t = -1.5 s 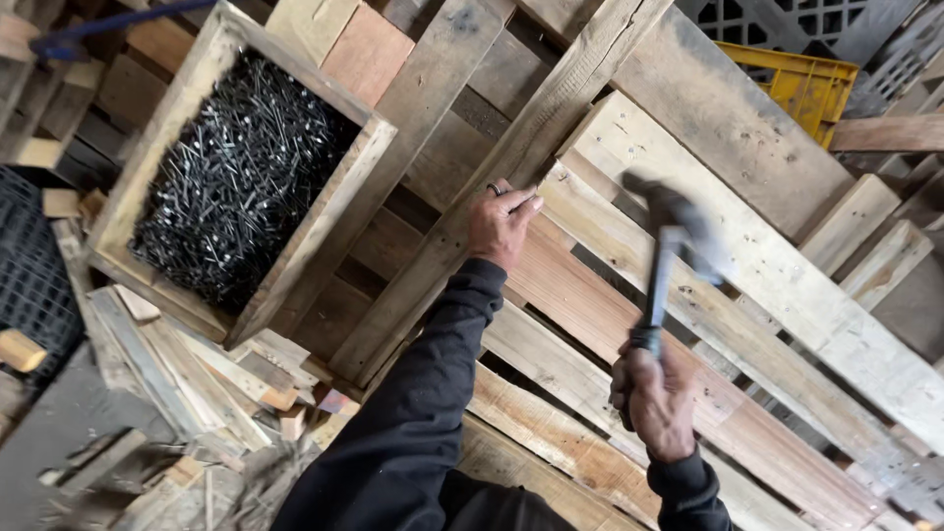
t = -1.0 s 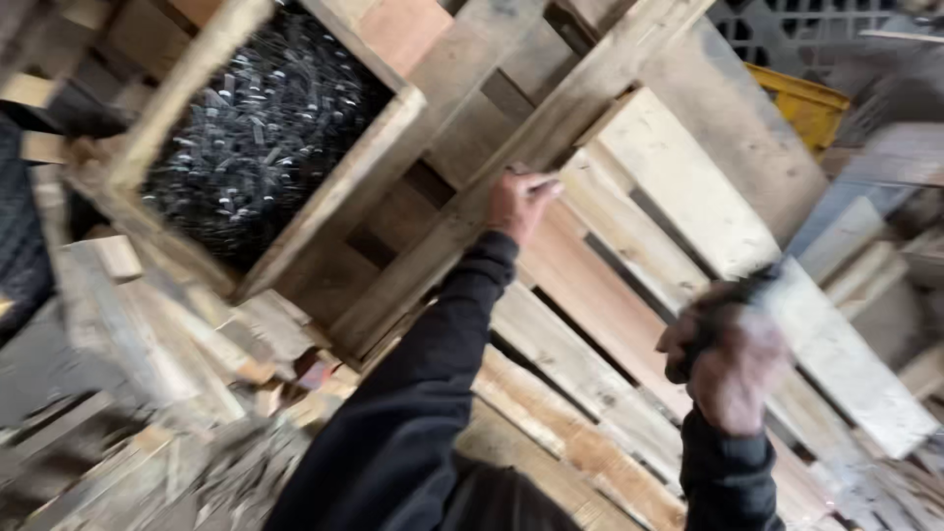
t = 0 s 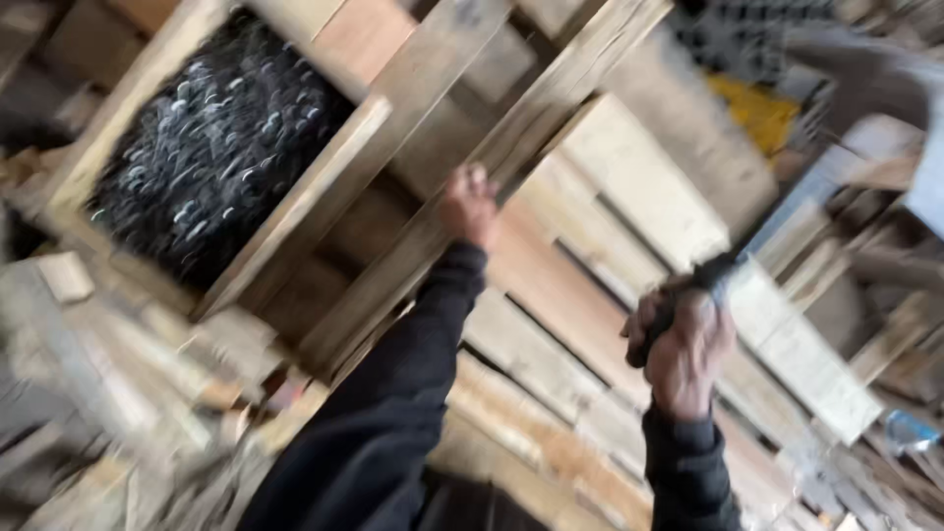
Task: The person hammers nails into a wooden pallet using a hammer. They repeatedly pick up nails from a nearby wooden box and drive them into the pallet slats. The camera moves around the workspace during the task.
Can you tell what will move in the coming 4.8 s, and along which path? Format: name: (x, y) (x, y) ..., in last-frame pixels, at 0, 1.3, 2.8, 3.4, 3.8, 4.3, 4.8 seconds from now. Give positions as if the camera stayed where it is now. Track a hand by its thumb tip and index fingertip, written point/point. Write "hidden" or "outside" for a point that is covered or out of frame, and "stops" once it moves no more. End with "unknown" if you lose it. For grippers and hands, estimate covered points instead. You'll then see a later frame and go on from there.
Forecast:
steel claw hammer: (804, 207) (642, 248) (774, 200) (703, 284) (561, 315) (557, 329) (586, 315)
handful of steel nails: (478, 178) (504, 176) hidden (471, 185) (478, 223) (478, 214) (481, 210)
left hand: (477, 159)/(481, 167) (526, 182)/(533, 171) (471, 152)/(469, 159) (455, 163)/(466, 156) (469, 204)/(481, 202) (493, 217)/(496, 207) (513, 210)/(510, 196)
right hand: (681, 302)/(655, 303) (636, 331)/(621, 329) (679, 311)/(660, 299) (637, 354)/(615, 349) (560, 382)/(547, 387) (553, 393)/(544, 399) (572, 393)/(562, 383)

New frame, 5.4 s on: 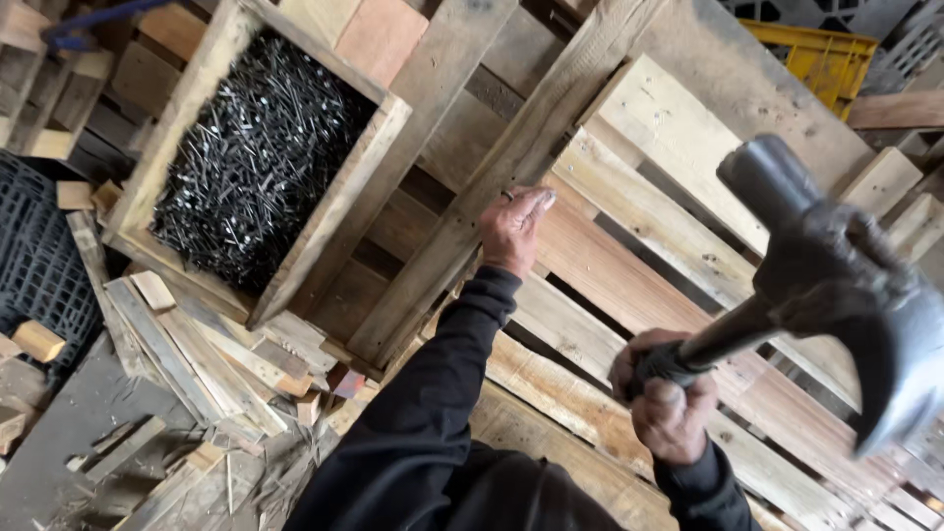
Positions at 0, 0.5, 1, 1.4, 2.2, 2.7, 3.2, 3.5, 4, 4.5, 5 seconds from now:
steel claw hammer: (752, 322) (627, 291) (587, 294) (615, 308) (879, 360) (907, 358) (899, 346) (586, 257) (611, 298) (608, 282) (768, 337)
handful of steel nails: (510, 196) (477, 214) (448, 241) (467, 227) (486, 211) (476, 213) (466, 215) (466, 220) (488, 218) (487, 219) (453, 205)
left hand: (544, 200)/(548, 189) (514, 230)/(510, 214) (479, 248)/(478, 240) (503, 232)/(499, 222) (503, 210)/(492, 194) (462, 199)/(462, 187) (448, 189)/(455, 190) (461, 202)/(463, 201) (506, 212)/(507, 201) (517, 220)/(518, 212) (468, 203)/(462, 189)
right hand: (649, 376)/(635, 348) (608, 362)/(600, 358) (579, 372)/(572, 369) (595, 360)/(587, 365) (777, 384)/(754, 323) (892, 385)/(808, 334) (769, 366)/(720, 327) (591, 329)/(590, 331) (610, 373)/(601, 373) (607, 357)/(602, 360) (665, 403)/(639, 368)

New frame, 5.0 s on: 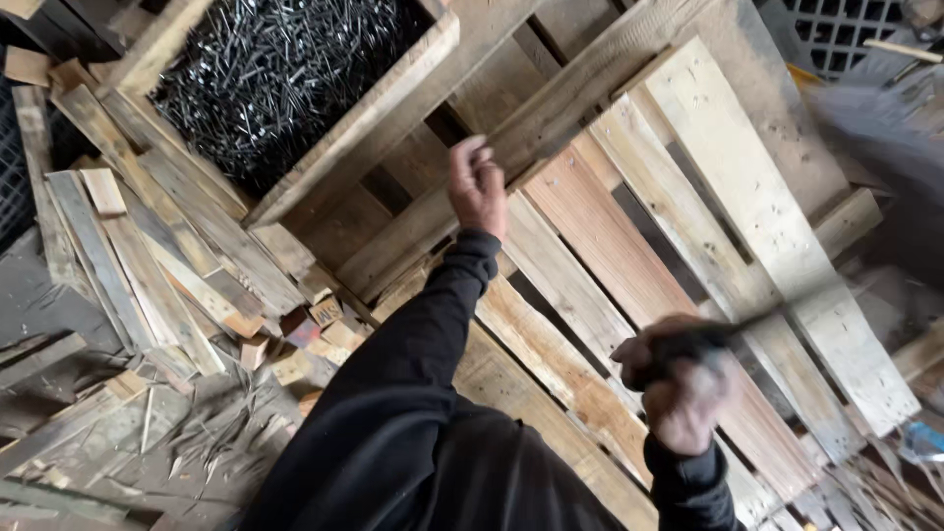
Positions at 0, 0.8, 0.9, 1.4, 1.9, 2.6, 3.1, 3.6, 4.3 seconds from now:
steel claw hammer: (782, 310) (616, 226) (819, 258) (835, 246) (637, 244) (578, 324) (564, 308) (569, 288) (610, 298)
handful of steel nails: (479, 159) hidden hidden hidden (440, 275) (511, 204) (507, 209) (497, 200) (490, 205)
left hand: (495, 160)/(492, 144) (475, 142)/(473, 137) (477, 146)/(470, 138) (488, 135)/(484, 123) (462, 279)/(466, 265) (524, 204)/(518, 201) (522, 211)/(527, 201) (521, 215)/(527, 203) (504, 204)/(509, 196)
right hand: (677, 359)/(651, 330) (626, 289)/(615, 302) (724, 307)/(693, 314) (713, 304)/(682, 303) (613, 324)/(608, 326) (569, 373)/(560, 376) (555, 359)/(552, 365) (566, 351)/(563, 356) (590, 367)/(572, 377)

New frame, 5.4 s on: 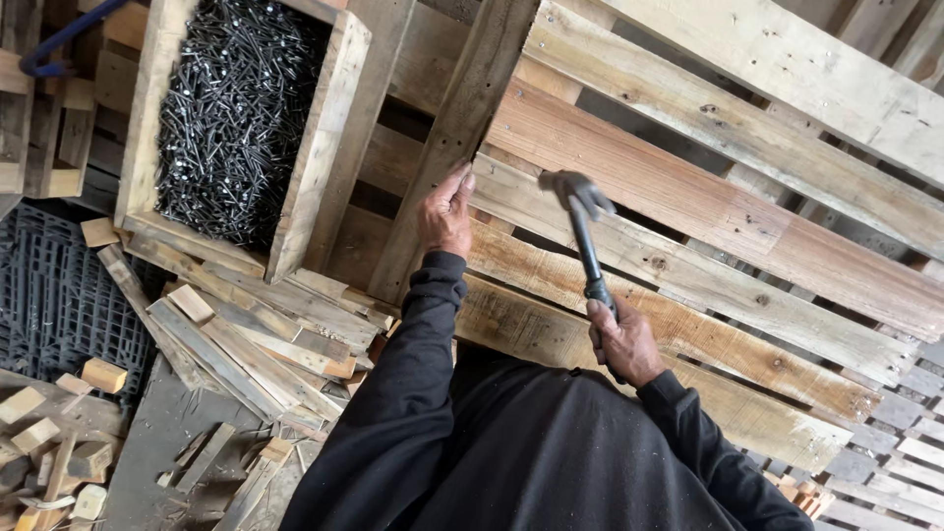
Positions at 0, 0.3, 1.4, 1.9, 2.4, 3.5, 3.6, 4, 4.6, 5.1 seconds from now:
steel claw hammer: (586, 248) (557, 269) (789, 221) (641, 191) (554, 208) (497, 134) (492, 144) stops
handful of steel nails: (460, 184) (455, 180) (435, 163) (437, 165) hidden hidden hidden hidden hidden hidden
handful of steel nails: hidden hidden hidden hidden hidden hidden hidden (192, 139) (152, 150) (174, 149)
left hand: (471, 177)/(466, 165) (453, 202)/(453, 190) (448, 148)/(442, 156) (443, 146)/(440, 156) (405, 154)/(407, 151) (253, 86)/(214, 66) (246, 91)/(220, 78) (198, 136)/(192, 138) (132, 127)/(120, 115) (122, 155)/(150, 135)
right hand: (592, 301)/(590, 315) (571, 322)/(577, 318) (642, 257)/(632, 257) (601, 243)/(594, 250) (567, 261)/(574, 272) (477, 223)/(472, 193) (440, 220)/(429, 197) (232, 146)/(181, 105) (189, 99)/(198, 96) (183, 53)/(175, 28)

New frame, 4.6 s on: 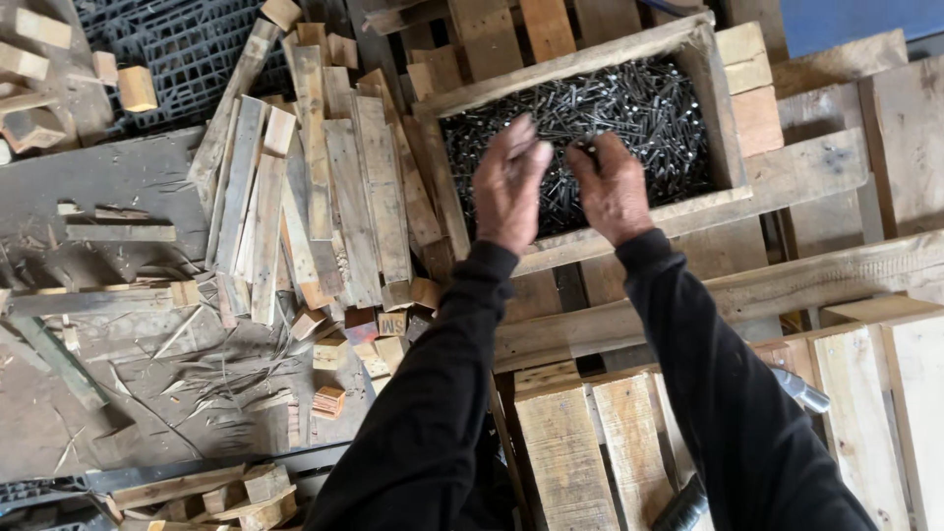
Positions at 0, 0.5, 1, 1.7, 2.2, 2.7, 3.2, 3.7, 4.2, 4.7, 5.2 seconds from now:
steel claw hammer: (745, 428) (745, 428) (745, 428) (745, 428) (745, 428) (745, 428) (745, 428) (745, 428) (745, 428) (735, 469) (737, 529)
handful of steel nails: (519, 159) (517, 162) (519, 187) (542, 154) (525, 184) (526, 185) (551, 156) (535, 165) (551, 219) (595, 491) (630, 374)
left hand: (540, 145)/(525, 113) (482, 125)/(516, 138) (488, 148)/(535, 155) (507, 127)/(543, 128) (493, 145)/(515, 145) (496, 147)/(530, 157) (530, 109)/(559, 126) (506, 119)/(536, 133) (539, 162)/(567, 183) (612, 475)/(611, 481) (649, 375)/(652, 367)
right hand: (571, 151)/(576, 155) (621, 139)/(628, 114) (579, 157)/(596, 148) (569, 167)/(567, 155) (557, 190)/(588, 160) (631, 159)/(633, 150) (601, 149)/(594, 118) (571, 178)/(579, 168) (644, 191)/(642, 202) (648, 495)/(669, 488) outside

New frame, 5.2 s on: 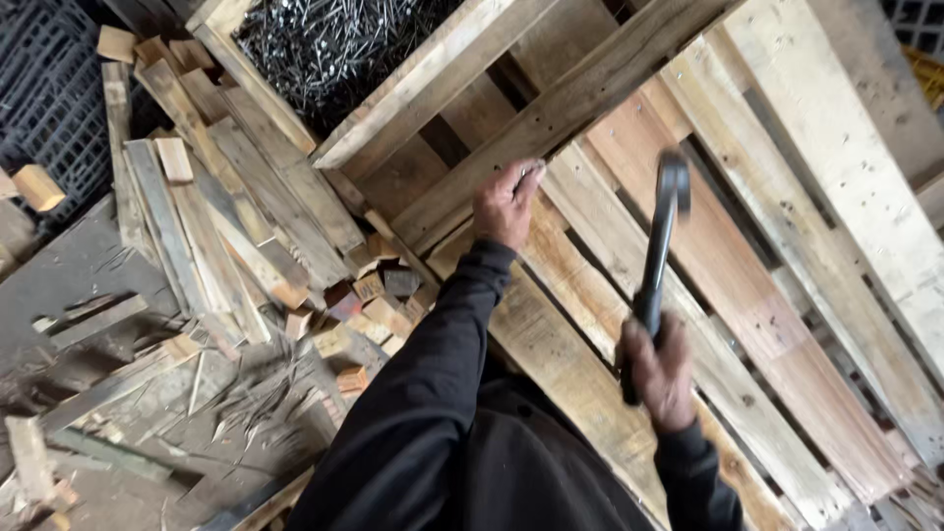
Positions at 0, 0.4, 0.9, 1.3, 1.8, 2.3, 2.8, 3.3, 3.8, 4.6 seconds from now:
steel claw hammer: (658, 258) (653, 270) (838, 373) outside (936, 331) (686, 276) (606, 325) (583, 321) (588, 316) (599, 267)
handful of steel nails: (524, 178) (525, 171) (480, 154) (481, 141) (482, 140) (483, 159) (476, 196) (486, 195) (512, 188) (510, 187)
left hand: (539, 170)/(539, 162) (551, 171)/(551, 162) (481, 131)/(488, 118) (479, 111)/(463, 96) (483, 117)/(466, 102) (474, 125)/(471, 136) (495, 188)/(497, 184) (486, 177)/(499, 184) (531, 184)/(529, 181) (530, 194)/(535, 185)
right hand: (626, 321)/(629, 309) (629, 335)/(617, 327) (669, 339)/(654, 302) (903, 370)/(830, 323) (828, 336)/(771, 289) (648, 335)/(632, 344) (598, 374)/(596, 373) (587, 373)/(587, 376) (588, 371)/(587, 378) (602, 325)/(600, 341)

